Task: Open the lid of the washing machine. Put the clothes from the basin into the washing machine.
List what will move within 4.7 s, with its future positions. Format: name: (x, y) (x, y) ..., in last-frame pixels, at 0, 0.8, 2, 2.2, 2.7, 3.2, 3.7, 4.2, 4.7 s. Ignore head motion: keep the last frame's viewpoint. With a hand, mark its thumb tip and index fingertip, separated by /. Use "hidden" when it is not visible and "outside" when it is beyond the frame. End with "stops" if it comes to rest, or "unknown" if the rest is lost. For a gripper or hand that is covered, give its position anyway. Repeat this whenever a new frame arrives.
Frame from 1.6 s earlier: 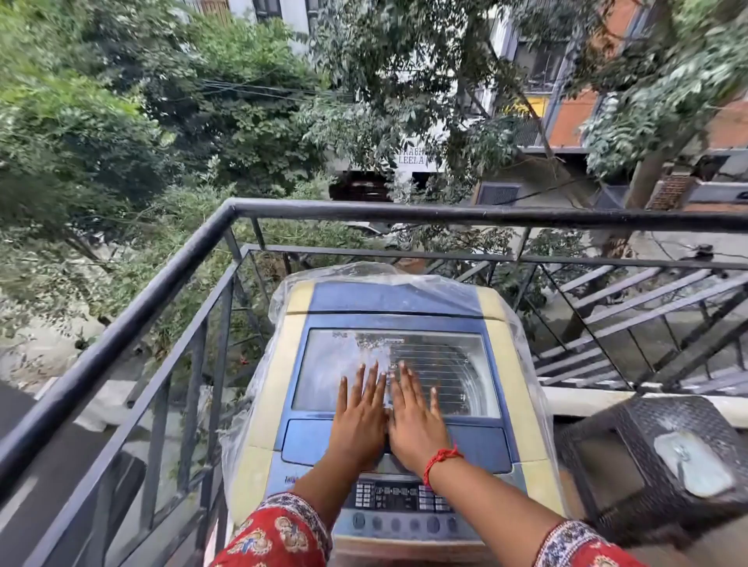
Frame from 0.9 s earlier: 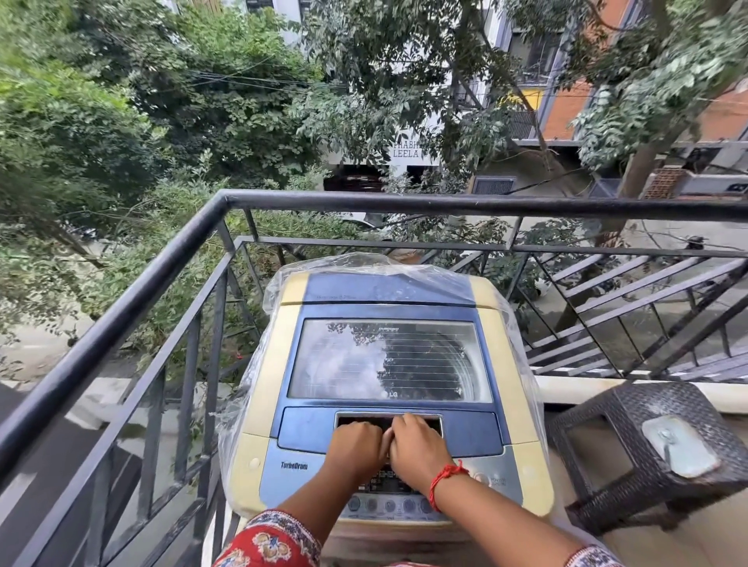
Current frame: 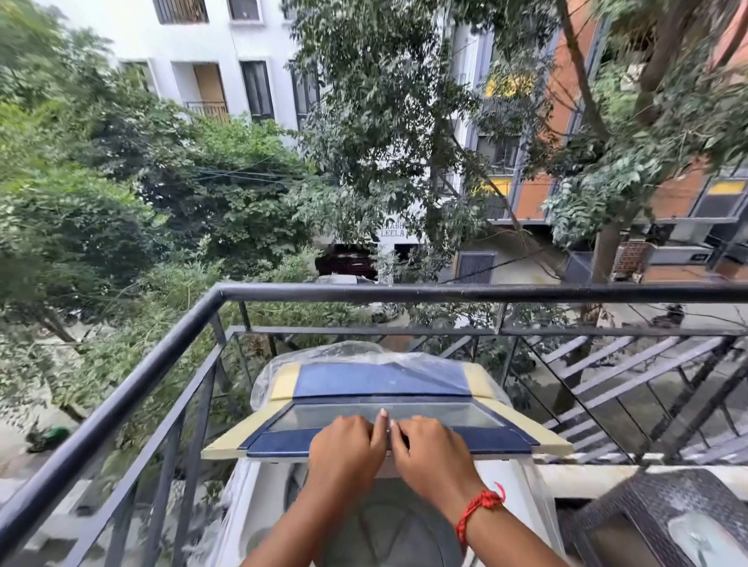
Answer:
washing machine lid with window: (388, 421) (385, 350) (385, 349) (383, 350) (383, 352) (462, 370) stops
left hand: (384, 408)/(365, 445) (383, 269)/(366, 292) (382, 249)/(372, 273) (383, 250)/(373, 274) (391, 251)/(386, 266) (467, 287)/(473, 268) (669, 480)/(681, 457) outside outside
right hand: (392, 420)/(399, 437) (386, 271)/(398, 292) (389, 247)/(392, 267) (392, 251)/(394, 269) (405, 255)/(404, 240) (475, 287)/(484, 259) (684, 486)/(722, 461) outside outside

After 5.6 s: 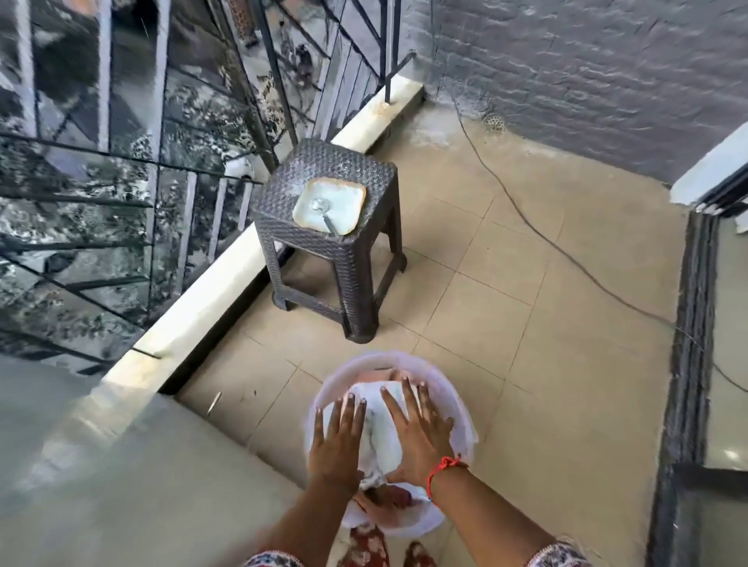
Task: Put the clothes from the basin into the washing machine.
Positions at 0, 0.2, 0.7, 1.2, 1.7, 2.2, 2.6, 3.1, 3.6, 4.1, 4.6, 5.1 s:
white cloth: (376, 427) (370, 426) (374, 428) (396, 427) (342, 397) outside hidden outside outside outside stops
left hand: (369, 494)/(356, 395) (370, 472)/(354, 397) (352, 484)/(360, 447) (386, 447)/(391, 407) (317, 530)/(292, 383) unknown
right hand: (375, 468)/(390, 386) (357, 477)/(377, 397) (382, 446)/(369, 420) (414, 427)/(395, 403) (366, 445)/(309, 354) unknown

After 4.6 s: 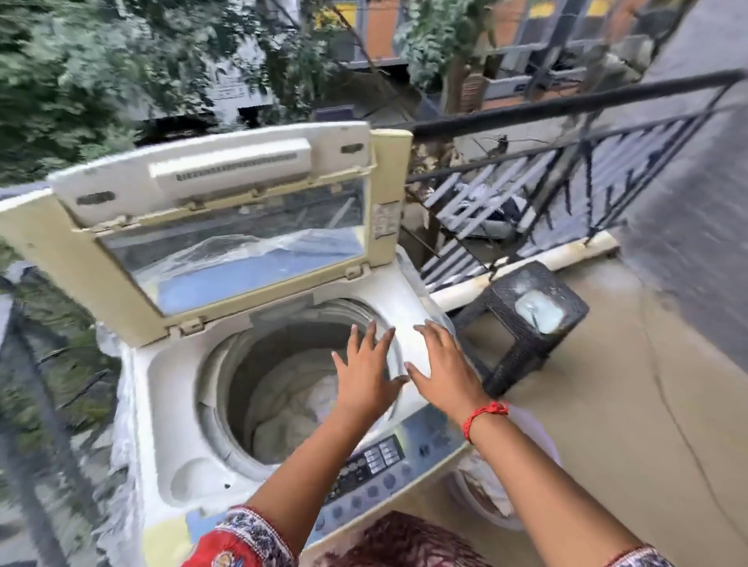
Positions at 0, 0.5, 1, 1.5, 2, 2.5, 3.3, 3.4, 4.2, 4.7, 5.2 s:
small white cloth: (489, 482) (489, 482) (489, 482) (489, 482) (480, 468) (482, 470) (572, 416) (580, 402) (372, 348) (280, 340) (289, 355)
left hand: (406, 374)/(390, 324) (572, 435)/(561, 385) (563, 471)/(563, 425) (517, 475)/(524, 448) (469, 490)/(479, 459) (478, 477)/(490, 460) (580, 448)/(593, 422) (599, 439)/(603, 408) (383, 384)/(382, 332) (272, 351)/(277, 310) (278, 367)/(278, 328)
right hand: (408, 363)/(416, 326) (595, 419)/(608, 387) (615, 463)/(623, 431) (540, 475)/(540, 443) (480, 499)/(490, 454) (490, 485)/(492, 466) (592, 439)/(591, 409) (600, 423)/(595, 394) (406, 339)/(373, 318) (308, 330)/(278, 316) (309, 348)/(280, 331)

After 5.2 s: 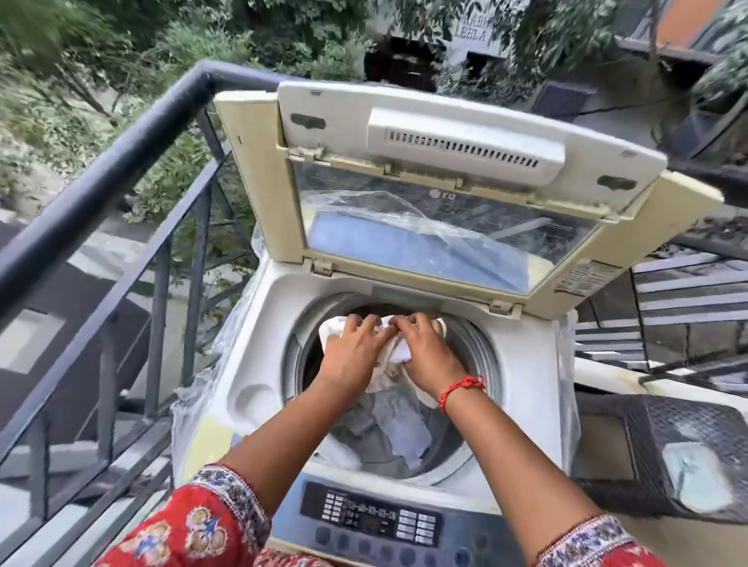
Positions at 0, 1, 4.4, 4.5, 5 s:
small white cloth: (386, 351) (396, 473) stops
peach garment: (548, 564) (548, 564) outside outside outside
left hand: (370, 357)/(391, 320) (466, 405)/(484, 369) outside outside outside
right hand: (408, 358)/(391, 323) (480, 417)/(493, 367) outside outside outside

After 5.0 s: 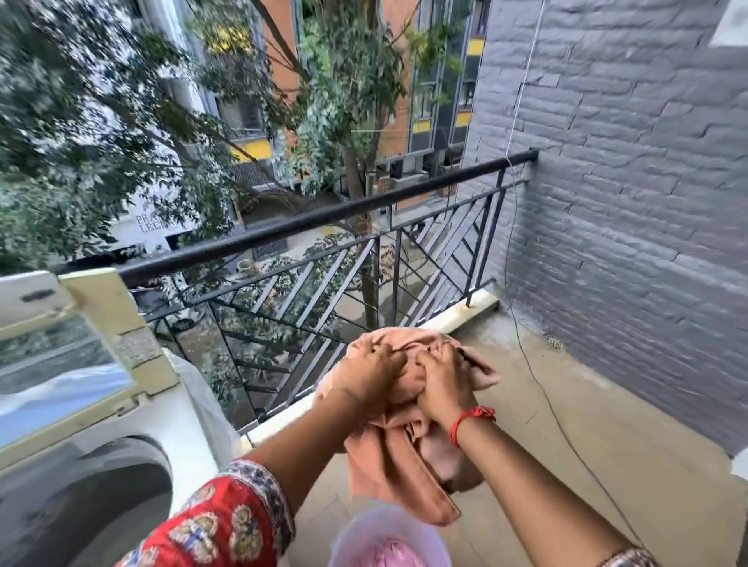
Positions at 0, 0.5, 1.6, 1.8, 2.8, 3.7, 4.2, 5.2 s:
peach garment: (406, 409) (351, 371) outside outside (45, 545) outside stops
left hand: (383, 400)/(399, 364) (322, 352)/(330, 306) outside outside outside (66, 500)/(81, 456) (274, 550)/(289, 486) outside/(383, 546)
right hand: (422, 386)/(413, 359) (365, 322)/(345, 286) outside outside (18, 533)/(5, 486) (94, 495)/(103, 445) (284, 556)/(311, 498) outside/(401, 559)

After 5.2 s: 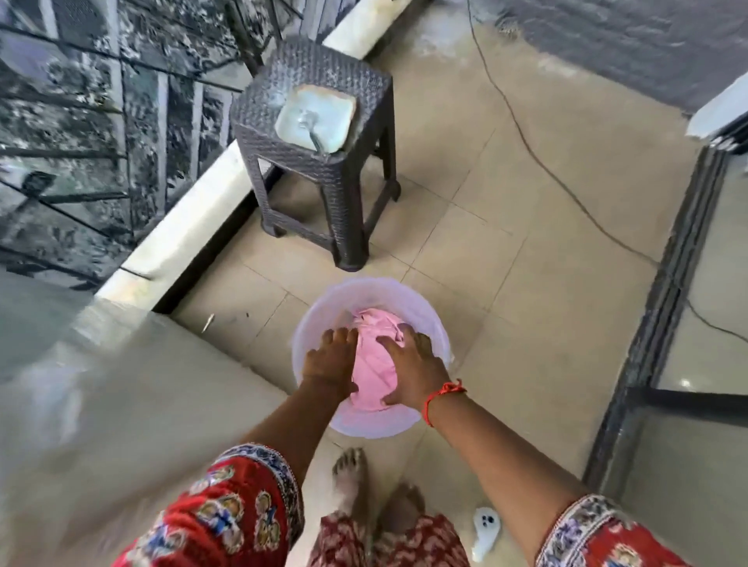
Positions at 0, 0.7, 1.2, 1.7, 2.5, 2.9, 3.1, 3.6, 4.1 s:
pink satin garment: (374, 360) (374, 360) (368, 353) (373, 341) (377, 173) hidden hidden hidden hidden
left hand: (360, 389)/(352, 330) (353, 391)/(358, 332) (358, 371)/(361, 332) (368, 365)/(364, 329) (336, 224)/(337, 115) unknown
right hand: (380, 402)/(380, 336) (374, 393)/(369, 335) (381, 369)/(367, 336) (384, 352)/(368, 335) (414, 167)/(349, 95) unknown

